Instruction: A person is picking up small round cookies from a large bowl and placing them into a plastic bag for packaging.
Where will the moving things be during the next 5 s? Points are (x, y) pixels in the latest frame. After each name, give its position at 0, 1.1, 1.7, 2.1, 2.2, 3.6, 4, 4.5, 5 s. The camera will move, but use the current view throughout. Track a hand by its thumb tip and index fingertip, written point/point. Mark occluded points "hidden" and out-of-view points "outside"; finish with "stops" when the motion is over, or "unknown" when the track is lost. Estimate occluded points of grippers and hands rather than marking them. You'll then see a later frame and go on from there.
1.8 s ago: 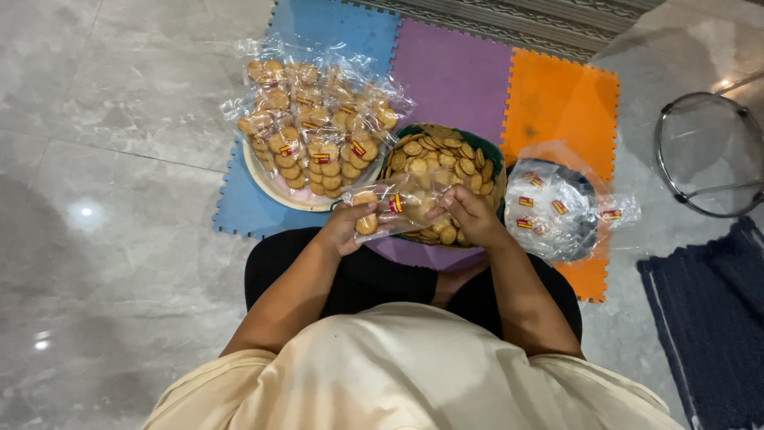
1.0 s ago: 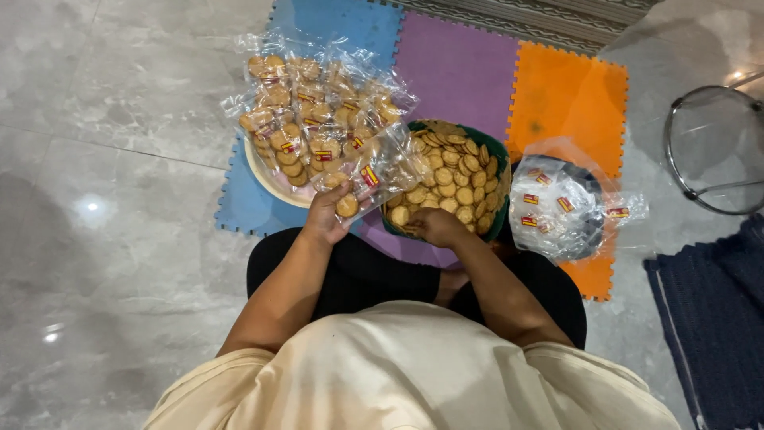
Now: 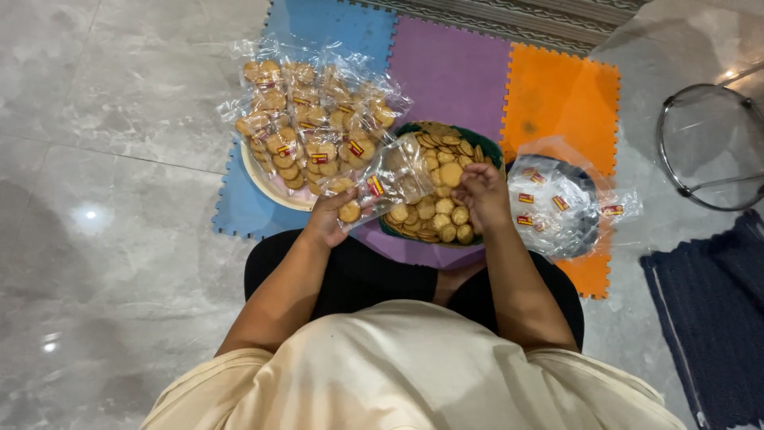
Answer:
clear plastic cookie bag with red and yellow label: (381, 185) (392, 197) (398, 203) (399, 201) (400, 200) (396, 201) (395, 199) (392, 195) (397, 211)
small round cookie: (450, 174) (380, 203) (391, 205) (392, 200) (391, 198) (374, 196) (375, 193) (369, 190) hidden
left hand: (350, 193)/(352, 186) (366, 199)/(369, 182) (383, 217)/(379, 200) (383, 216)/(379, 201) (383, 215)/(379, 200) (381, 210)/(377, 202) (376, 208)/(375, 200) (370, 202)/(368, 195) (381, 213)/(377, 203)
right hand: (465, 177)/(469, 167) (422, 210)/(424, 185) (401, 214)/(404, 203) (402, 208)/(407, 200) (403, 207)/(406, 199) (403, 222)/(398, 197) (409, 220)/(402, 201) (439, 200)/(438, 188) (420, 228)/(420, 220)

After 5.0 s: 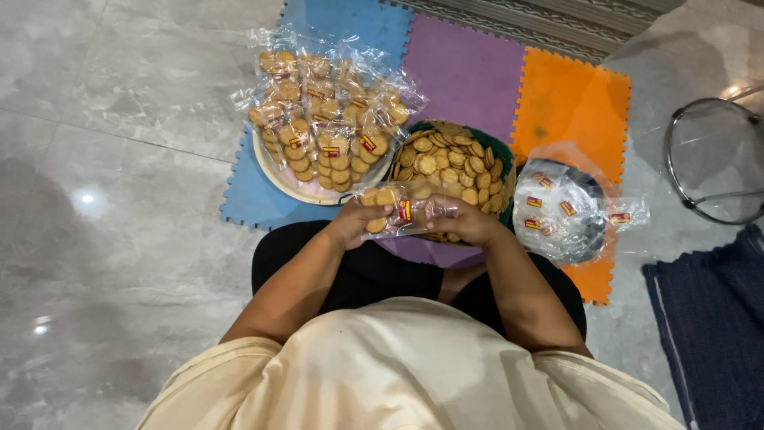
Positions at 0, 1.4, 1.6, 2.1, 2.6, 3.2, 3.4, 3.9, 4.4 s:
clear plastic cookie bag with red and yellow label: (405, 209) (386, 175) (387, 178) (391, 182) (396, 191) (400, 199) stops
small round cookie: hidden hidden hidden (458, 168) (415, 196) (394, 209) (394, 210) (390, 210) (385, 216)
left hand: (388, 210)/(384, 200) (357, 183)/(361, 179) (362, 185)/(362, 180) (366, 189)/(365, 182) (372, 195)/(372, 190) (377, 204)/(377, 196) stops
right hand: (427, 227)/(427, 218) (412, 205)/(416, 198) (417, 212)/(421, 202) (464, 172)/(475, 163) (443, 182)/(435, 180) (416, 213)/(411, 197) (418, 214)/(410, 199) (417, 213)/(407, 199) (414, 220)/(406, 206)

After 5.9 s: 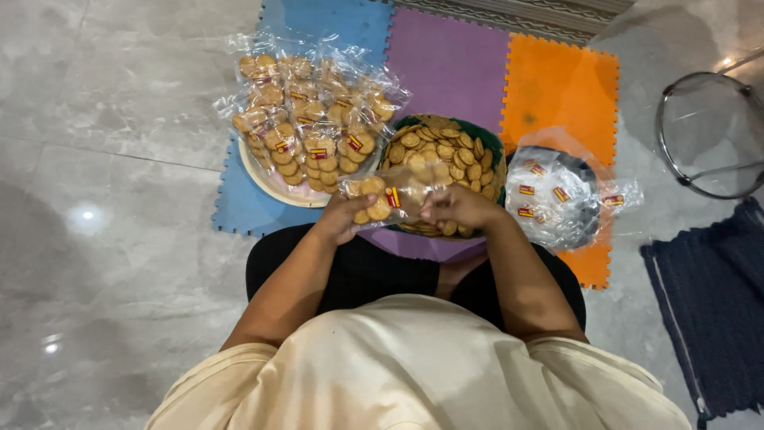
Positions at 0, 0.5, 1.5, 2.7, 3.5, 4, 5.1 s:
clear plastic cookie bag with red and yellow label: (395, 196) (380, 176) (378, 179) (394, 187) (400, 194) (401, 196) (407, 202)
small round cookie: (378, 209) (369, 192) (367, 196) (379, 203) hidden hidden hidden
small round cookie: hidden hidden hidden (446, 163) (409, 198) (406, 192) hidden
left hand: (373, 201)/(370, 186) (357, 189)/(356, 180) (358, 187)/(358, 181) (372, 195)/(371, 184) (382, 204)/(376, 189) (388, 208)/(382, 194) (349, 177)/(392, 196)
right hand: (424, 218)/(419, 213) (439, 174)/(438, 157) (476, 160)/(485, 144) (451, 165)/(460, 155) (418, 206)/(420, 197) (411, 193)/(410, 192) (422, 205)/(424, 194)

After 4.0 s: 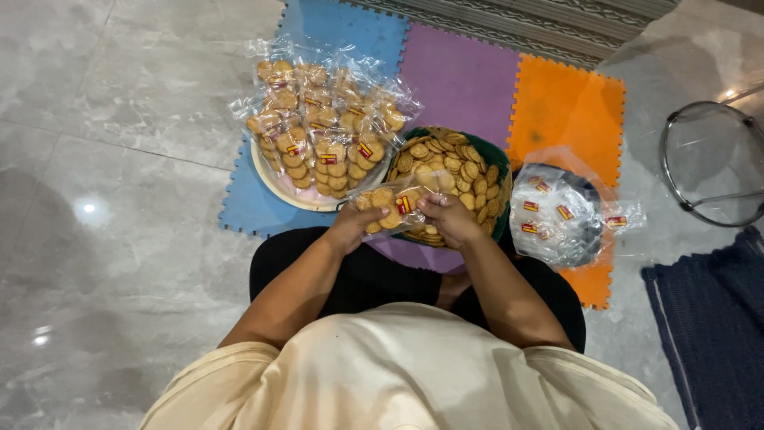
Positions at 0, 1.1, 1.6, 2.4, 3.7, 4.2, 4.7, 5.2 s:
small round cookie: hidden hidden hidden hidden (425, 178) (429, 199) (415, 212) (414, 217)
left hand: (390, 215)/(384, 200) (352, 182)/(395, 202) (391, 219)/(392, 209) (392, 217)/(388, 204) (399, 234)/(399, 219) stops
right hand: (413, 200)/(413, 199) (424, 213)/(426, 202) (425, 194)/(426, 187) (437, 206)/(446, 191) (427, 179)/(433, 170) (425, 206)/(418, 190) (428, 215)/(427, 206) (428, 214)/(431, 206)

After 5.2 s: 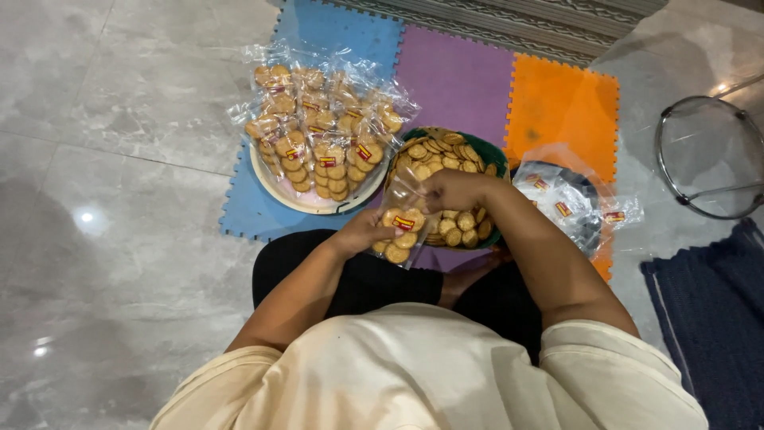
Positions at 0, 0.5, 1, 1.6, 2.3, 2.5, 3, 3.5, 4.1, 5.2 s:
clear plastic cookie bag with red and yellow label: (403, 220) (402, 218) (399, 217) (394, 216) (394, 209) (391, 202) (390, 207) (391, 208) (398, 216) (401, 229)
small round cookie: hidden hidden hidden hidden hidden hidden hidden (464, 199) (475, 180) hidden
left hand: (402, 236)/(402, 221) (400, 239)/(401, 217) (401, 235)/(399, 214) (397, 227)/(393, 207) (394, 222)/(390, 201) (387, 215)/(382, 196) (388, 214)/(385, 202) (393, 219)/(387, 205) (396, 228)/(396, 208) (403, 239)/(406, 218)
right hand: (426, 217)/(429, 208) (420, 213)/(421, 211) (404, 212)/(416, 208) (407, 206)/(403, 202) (411, 201)/(415, 190) (423, 160)/(424, 151) (461, 226)/(461, 207) (462, 202)/(468, 195) (472, 174)/(473, 170) (416, 210)/(417, 199)

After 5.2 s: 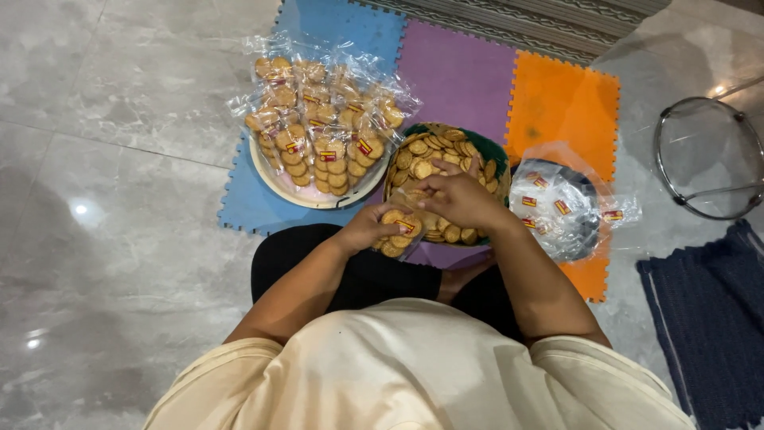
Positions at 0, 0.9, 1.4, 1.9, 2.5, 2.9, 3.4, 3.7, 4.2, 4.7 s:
clear plastic cookie bag with red and yellow label: (403, 222) (404, 226) (402, 223) (400, 225) (387, 204) (389, 207) (391, 213) (392, 215) (397, 217) (399, 219)
small round cookie: hidden (403, 210) (397, 204) (392, 206) (376, 190) (379, 193) (381, 197) (385, 201) (390, 204) (392, 208)
small round cookie: hidden hidden hidden hidden hidden hidden (441, 156) (408, 165) (410, 170) hidden
left hand: (405, 233)/(408, 211) (410, 230)/(410, 212) (404, 220)/(406, 214) (402, 211)/(404, 201) (393, 217)/(387, 190) (396, 220)/(391, 193) (394, 226)/(392, 198) (399, 228)/(396, 201) (403, 232)/(398, 204) (402, 236)/(400, 208)
right hand: (420, 203)/(420, 192) (414, 204)/(416, 197) (410, 196)/(411, 189) (401, 196)/(397, 187) (449, 169)/(451, 163) (429, 211)/(425, 203) (444, 158)/(459, 148) (409, 175)/(413, 156) (414, 172)/(417, 160) (409, 202)/(408, 193)

